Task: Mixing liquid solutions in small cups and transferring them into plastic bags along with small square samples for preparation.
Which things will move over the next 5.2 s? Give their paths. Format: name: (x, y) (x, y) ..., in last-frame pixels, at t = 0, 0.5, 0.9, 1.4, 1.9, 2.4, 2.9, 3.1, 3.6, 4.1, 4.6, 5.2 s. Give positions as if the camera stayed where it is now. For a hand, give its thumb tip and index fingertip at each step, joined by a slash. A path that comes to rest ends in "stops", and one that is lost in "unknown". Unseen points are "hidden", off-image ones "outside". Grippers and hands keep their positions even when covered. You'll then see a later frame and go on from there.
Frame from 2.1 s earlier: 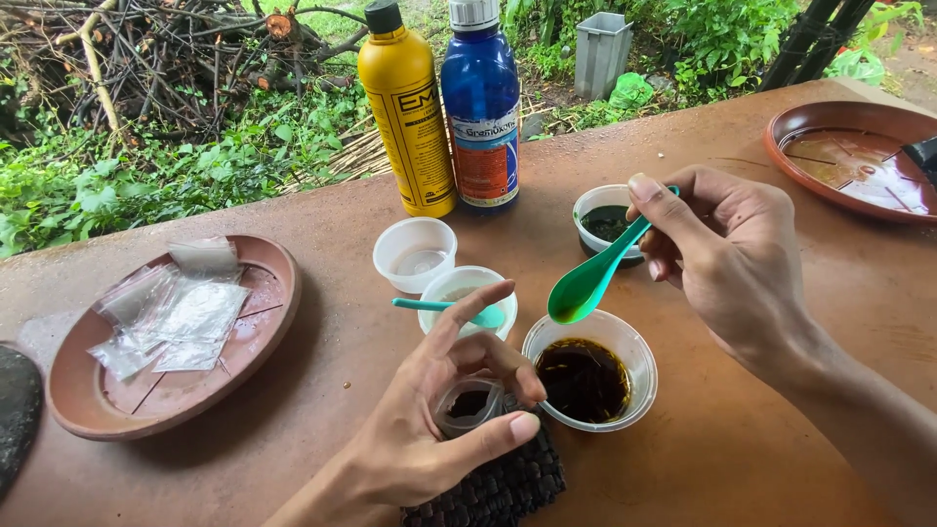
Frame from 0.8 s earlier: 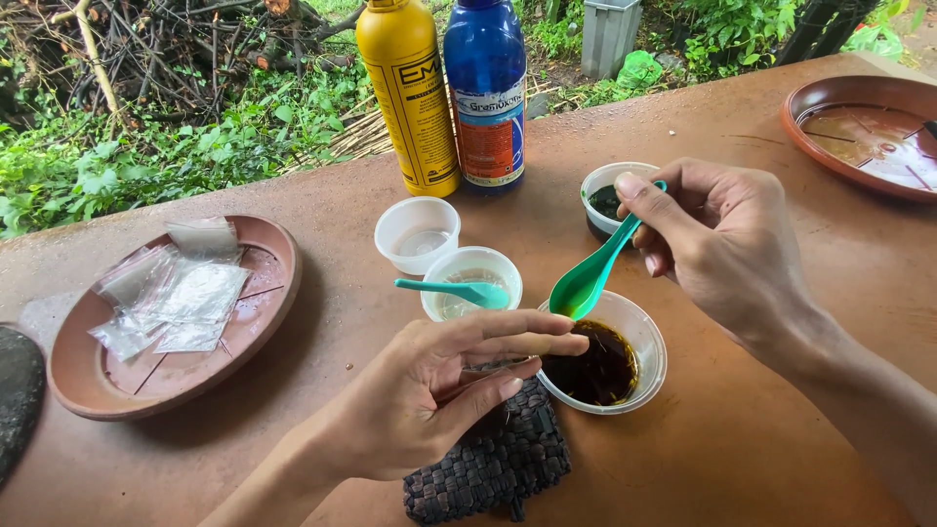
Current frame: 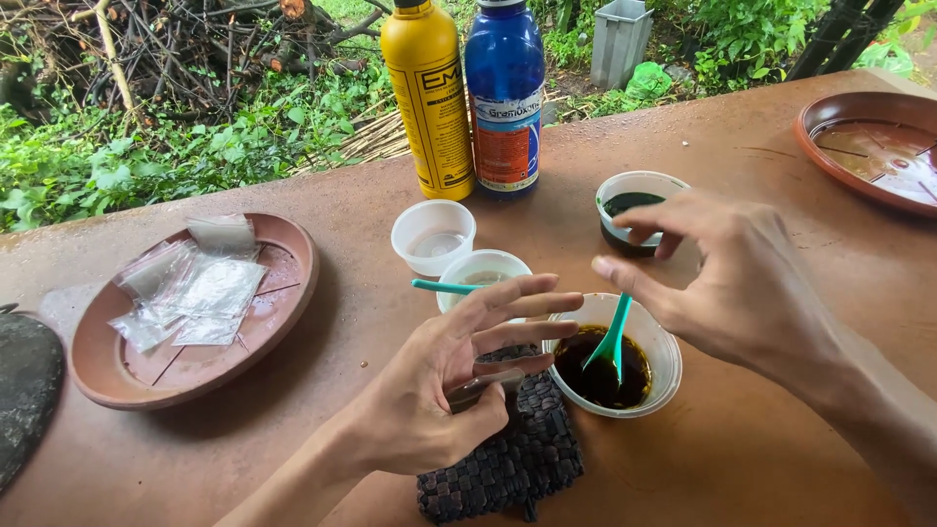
left hand: (496, 391)/(555, 285) (492, 390)/(525, 256) (472, 407)/(453, 247) (463, 388)/(441, 297) (463, 390)/(443, 298) (462, 390)/(437, 295) (462, 391)/(437, 295) (460, 392)/(436, 295) (446, 395)/(437, 302) (445, 395)/(434, 293) (444, 398)/(433, 290) (436, 400)/(433, 298)
right hand: (600, 267)/(615, 224) (514, 389)/(494, 361) (517, 373)/(504, 343) (519, 377)/(510, 344) (519, 382)/(508, 343) (524, 380)/(513, 345) (526, 381)/(514, 347) (528, 379)/(514, 344) (529, 378)/(520, 348) stops

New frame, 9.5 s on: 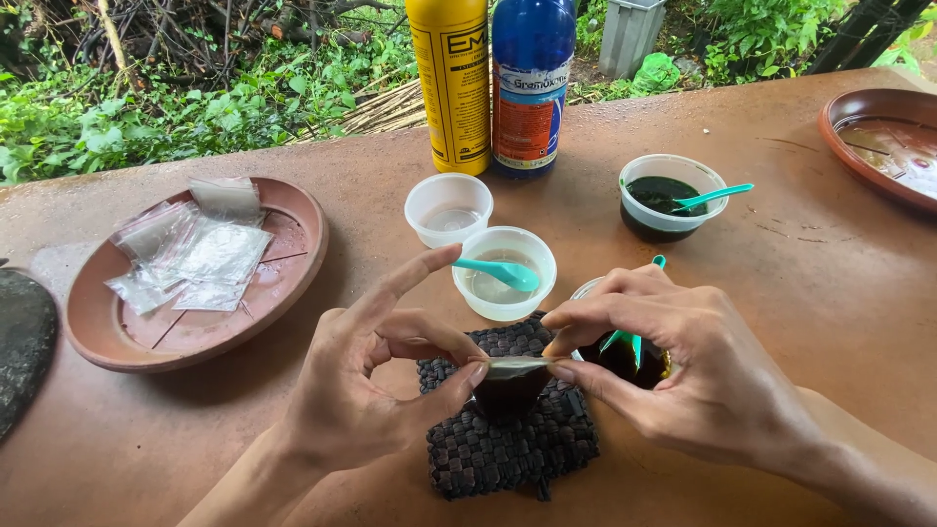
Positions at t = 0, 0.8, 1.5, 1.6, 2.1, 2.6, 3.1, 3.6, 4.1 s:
left hand: (481, 374)/(455, 247) (475, 366)/(444, 239) (474, 379)/(455, 248) (482, 384)/(461, 251) (499, 379)/(475, 258) (503, 381)/(475, 258) (499, 384)/(471, 254) (487, 377)/(463, 251) (504, 387)/(465, 248)
right hand: (555, 374)/(544, 325) (580, 355)/(551, 316) (549, 354)/(539, 313) (550, 356)/(541, 313) (541, 377)/(531, 324) stops

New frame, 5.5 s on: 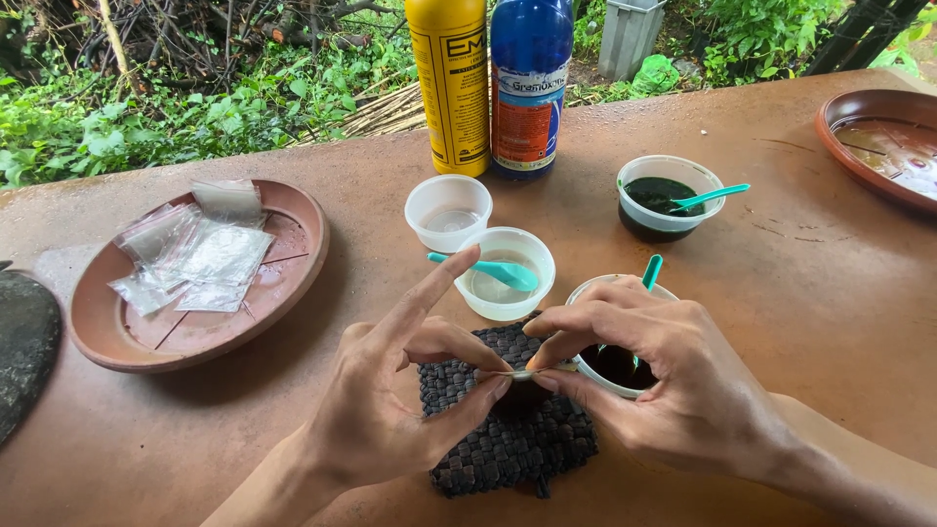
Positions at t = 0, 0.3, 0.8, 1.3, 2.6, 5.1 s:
small zip bag of dark liquid: (521, 394) (522, 394) (520, 396) (524, 397) (521, 390) outside
right hand: (535, 385)/(528, 330) (534, 381)/(530, 328) (534, 382)/(523, 328) (532, 381)/(517, 329) (538, 367)/(524, 312) outside

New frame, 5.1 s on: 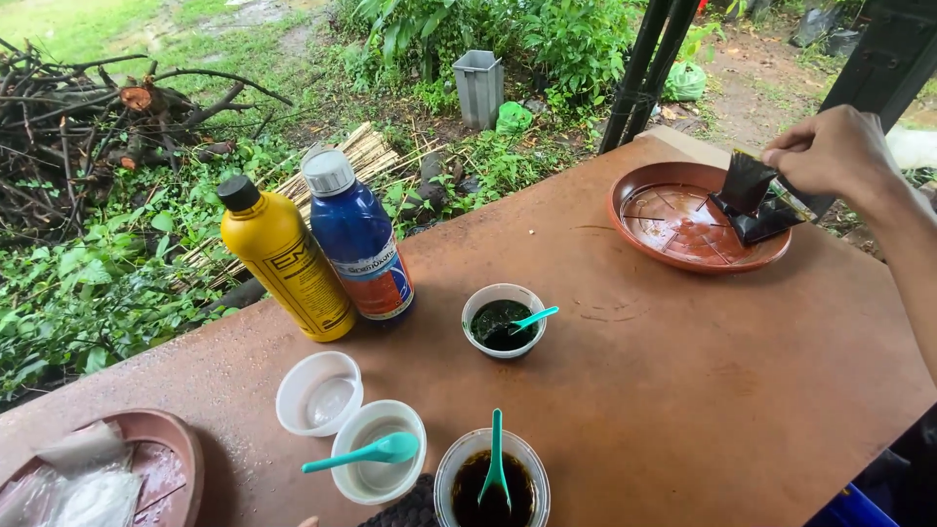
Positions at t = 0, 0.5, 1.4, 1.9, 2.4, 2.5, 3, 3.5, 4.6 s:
small zip bag of dark liquid: (745, 183) (732, 197) (744, 201) (745, 210) stops
green plastic soup spoon: (495, 465) (495, 465) (495, 465) (495, 465) (495, 465) (495, 465) (495, 465) (490, 441) (495, 309)
plastic cup of brown liquid: (492, 483) (492, 483) (492, 483) (492, 483) (492, 483) (492, 483) (500, 494) (497, 468) (504, 319)
plastic cup of green liquid with teal spoon: (504, 321) (504, 321) (504, 321) (504, 321) (504, 321) (504, 321) (501, 326) (518, 327) (678, 520)
right hand: (764, 156)/(768, 156) (751, 176)/(760, 175) (782, 206)/(789, 211) (830, 137)/(825, 168) (573, 236)/(574, 220) (516, 318)/(501, 268) (498, 382)/(462, 277) (521, 379)/(485, 263) outside/(618, 395)

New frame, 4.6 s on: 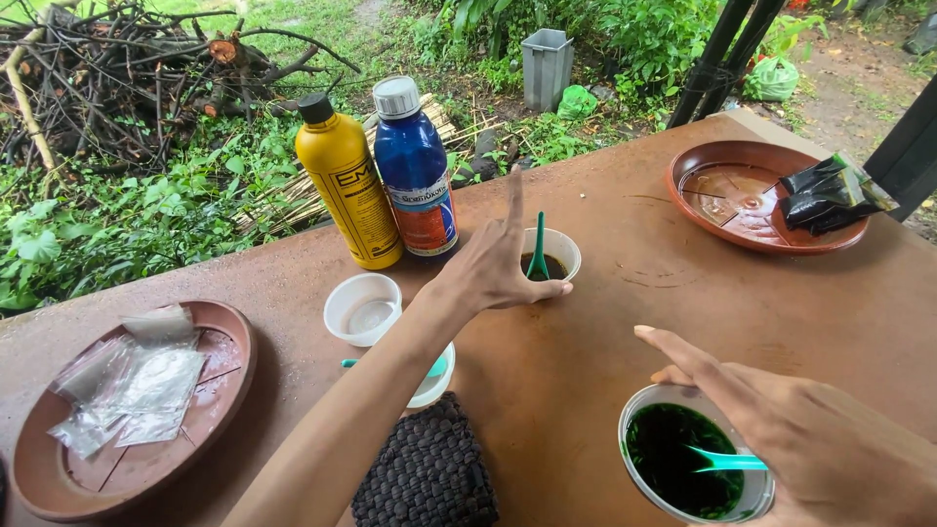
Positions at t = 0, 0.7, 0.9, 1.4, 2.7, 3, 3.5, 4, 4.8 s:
plastic cup of green liquid with teal spoon: (694, 455) (695, 446) (694, 448) (698, 440) (550, 450) stops
black woven pot holder: (425, 476) (422, 468) (443, 469) (571, 465) (417, 508) stops
left hand: (572, 287)/(515, 164) (467, 522)/(454, 439) (489, 521)/(476, 440) (616, 507)/(604, 435) outside/(419, 468) (229, 443)/(203, 405) (129, 397)/(103, 367) (110, 409)/(90, 360) (137, 403)/(69, 357)
right hand: outside/(652, 330) outside/(656, 315) outside/(656, 317) (694, 515)/(663, 305) (553, 522)/(520, 343) (552, 494)/(524, 304) (522, 291)/(522, 259) (549, 264)/(553, 252) (539, 280)/(541, 268)

